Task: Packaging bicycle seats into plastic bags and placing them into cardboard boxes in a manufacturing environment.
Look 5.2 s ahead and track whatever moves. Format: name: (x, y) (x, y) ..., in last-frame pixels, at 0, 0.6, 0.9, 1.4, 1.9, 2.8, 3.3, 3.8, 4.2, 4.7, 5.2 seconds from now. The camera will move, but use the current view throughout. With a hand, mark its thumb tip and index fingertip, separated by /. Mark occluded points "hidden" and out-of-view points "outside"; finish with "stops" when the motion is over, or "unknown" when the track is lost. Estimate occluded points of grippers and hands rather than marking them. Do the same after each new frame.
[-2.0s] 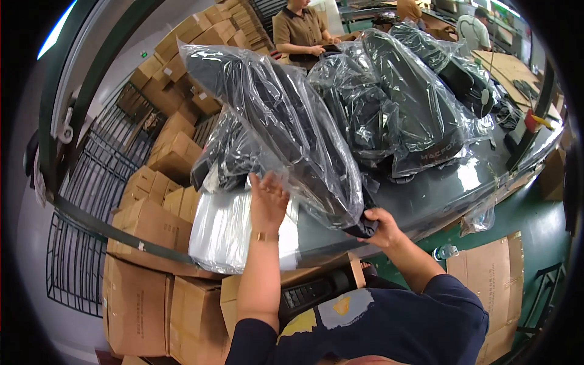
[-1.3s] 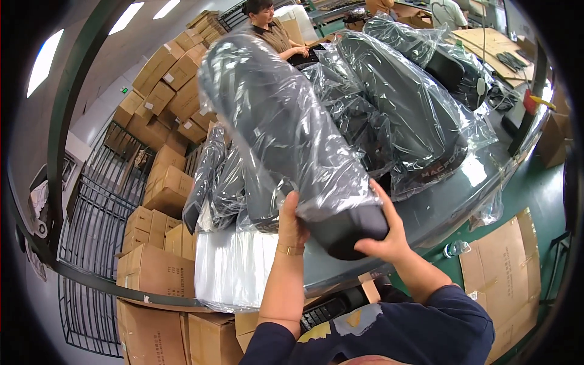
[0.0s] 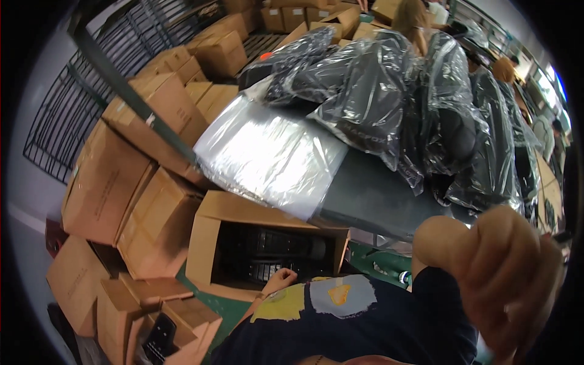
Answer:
black bicycle seat with ribbed base: (269, 271) (269, 271) (269, 271) (269, 271) (269, 271) (275, 278) (282, 268) (218, 259) (234, 282) (265, 289) (242, 287)
left hand: (294, 273)/(294, 275) (287, 277)/(286, 277) (295, 276)/(293, 276) (294, 278)/(293, 278) (291, 283)/(289, 284) (300, 267)/(300, 261) (283, 258)/(285, 252) (211, 286)/(203, 275) (199, 285)/(202, 272) (205, 270)/(211, 261) (212, 281)/(212, 275)
right hand: (504, 293)/(506, 269) outside outside outside (270, 333)/(270, 339) (337, 197)/(346, 195) (331, 195)/(338, 196) (312, 227)/(313, 218) (338, 222)/(330, 221) (366, 214)/(358, 207) (376, 214)/(366, 210)

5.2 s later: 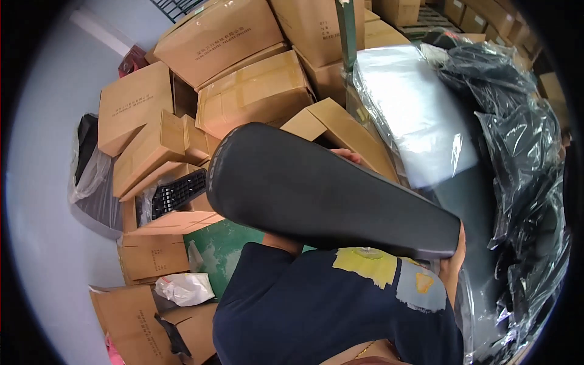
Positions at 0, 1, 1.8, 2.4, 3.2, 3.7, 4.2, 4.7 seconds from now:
black bicycle seat with ribbed base: (324, 196) (361, 193) (473, 219) (448, 220) (456, 205) (441, 188) (451, 189) (459, 169)
clear plastic bag: hidden hidden (417, 117) (424, 99) (413, 101) (419, 84) (402, 63) (408, 94)
left hand: (307, 169)/(310, 164) (352, 187)/(358, 185) (430, 172)/(427, 176) (423, 111)/(422, 122) (427, 141)/(427, 142) (419, 101)/(422, 107) (392, 68)/(390, 69) (414, 123)/(418, 128)
right hand: (464, 234)/(459, 224) (458, 251)/(446, 251) (463, 282)/(468, 269) (458, 278)/(461, 268) (469, 262)/(467, 254) (470, 226)/(465, 222) (473, 206)/(472, 203) (446, 153)/(448, 140)

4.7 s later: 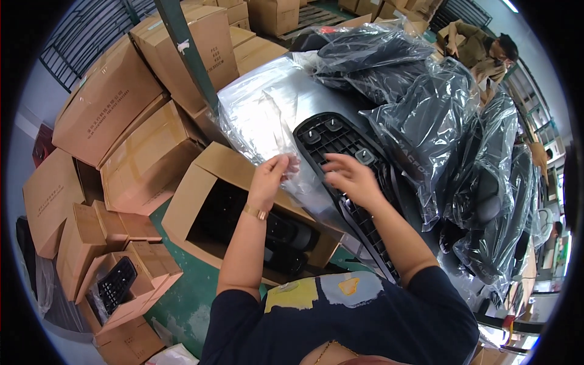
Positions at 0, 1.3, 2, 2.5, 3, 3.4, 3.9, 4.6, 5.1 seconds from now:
black bicycle seat with ribbed base: (351, 187) (351, 187) (334, 171) (319, 170) (313, 192) (314, 188) (311, 169) (405, 86) (417, 65)
clear plastic bag: (269, 128) (233, 63) (267, 94) (280, 98) (294, 120) (312, 125) (343, 183) (405, 83) (411, 63)
left hand: (284, 158)/(291, 160) (193, 128)/(207, 113) (282, 119)/(283, 124) (266, 135)/(262, 129) (280, 170)/(275, 159) (306, 165)/(310, 157) (381, 264)/(388, 258) (355, 217)/(360, 214) (261, 266)/(264, 262)
right hand: (328, 178)/(329, 159) (279, 32)/(277, 32) (319, 103)/(331, 107) (331, 112)/(328, 115) (368, 234)/(369, 227) (348, 273)/(342, 267) (344, 268)/(340, 256) (380, 185)/(370, 176) (384, 84)/(392, 84)

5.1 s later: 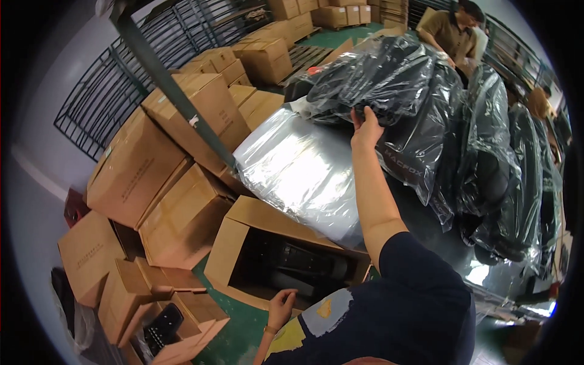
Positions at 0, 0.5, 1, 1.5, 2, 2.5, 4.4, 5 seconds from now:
black bicycle seat with ribbed base: (383, 80) (391, 78) (368, 99) (342, 82) (376, 77) (361, 83) stops
clear plastic bag: (379, 80) (392, 76) (362, 95) (339, 80) (374, 75) (361, 83) stops
black bicycle seat with ribbed base: (301, 259) (301, 259) (301, 259) (301, 259) (301, 259) (301, 259) (289, 258) (275, 278)
left hand: (294, 295)/(297, 292) (287, 284)/(286, 278) (331, 129)/(352, 129) (282, 218)/(295, 216) (272, 335)/(279, 332) (285, 315)/(290, 315) (298, 270)/(299, 268) (289, 289)/(293, 286)
right hand: (363, 109)/(372, 106) (377, 108)/(386, 104) (387, 182)/(369, 170) (363, 153)/(344, 142) (358, 103)/(350, 98) (340, 163)/(339, 156) (316, 182)/(312, 167) (317, 285)/(317, 262)

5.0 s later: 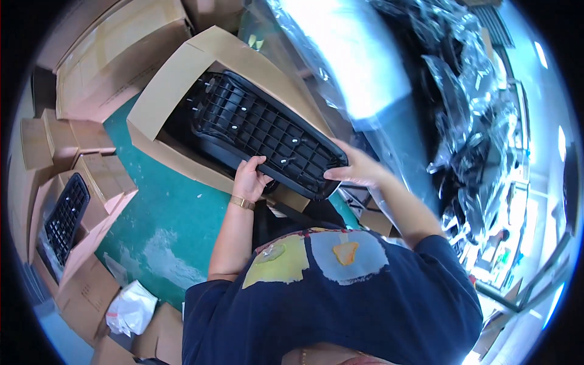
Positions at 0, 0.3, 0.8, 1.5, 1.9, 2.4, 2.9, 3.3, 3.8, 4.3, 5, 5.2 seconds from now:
black bicycle seat with ribbed base: (266, 137) (285, 162) (326, 174) (340, 161) (317, 122) (311, 155) (300, 155) (307, 149) (358, 155) (382, 178) stops
left hand: (263, 158)/(267, 156) (232, 166)/(261, 158) (157, 130)/(176, 106) (197, 103)/(224, 74) (221, 112)/(246, 66) (316, 94)/(365, 77) (342, 89)/(375, 83) (330, 92)/(363, 86) (313, 119)/(331, 119) (360, 68)/(355, 48) (368, 51)/(358, 48) (364, 99)/(366, 83)
right hand: (330, 165)/(327, 134) (361, 213)/(350, 192) (397, 223)/(386, 198) (404, 189)/(390, 189) (375, 212)/(377, 193) (406, 197)/(423, 188) (389, 197)/(411, 190) (387, 201)/(407, 190) (393, 220)/(407, 193) (402, 215)/(397, 212) (410, 212)/(404, 212) (410, 213)/(404, 210)

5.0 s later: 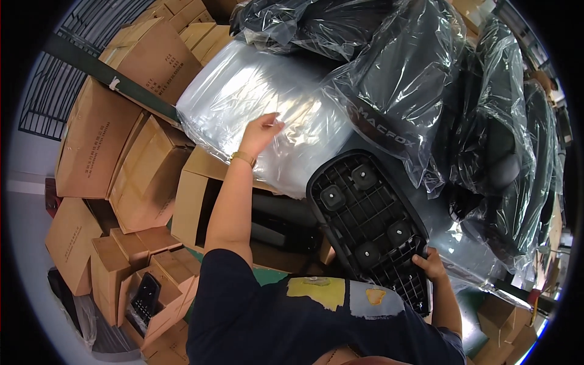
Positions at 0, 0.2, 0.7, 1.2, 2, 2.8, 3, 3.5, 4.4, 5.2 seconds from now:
black bicycle seat with ribbed base: (372, 228) (373, 227) (379, 228) (373, 225) (349, 194) (342, 150) (352, 145) (352, 145) (352, 145) (318, 155)
clear plastic bag: (265, 114) (266, 119) (267, 115) (264, 116) (166, 177) (175, 260) (207, 241) (250, 242) (172, 118) (213, 100)
left hand: (280, 120)/(278, 118) (312, 163)/(309, 143) (289, 139)/(278, 125) (312, 154)/(308, 155) (142, 208)/(149, 202) (174, 254)/(176, 249) (250, 234)/(256, 230) (232, 251)/(230, 260) (221, 133)/(228, 137) (227, 131)/(225, 126)
right hand: (413, 258)/(412, 255) (413, 258)/(411, 254) (416, 263)/(413, 256) (414, 261)/(412, 256) (385, 211)/(384, 207) (372, 149)/(380, 131) (316, 215)/(316, 195) (294, 217)/(301, 208) (260, 80)/(271, 74) (272, 77)/(284, 81)

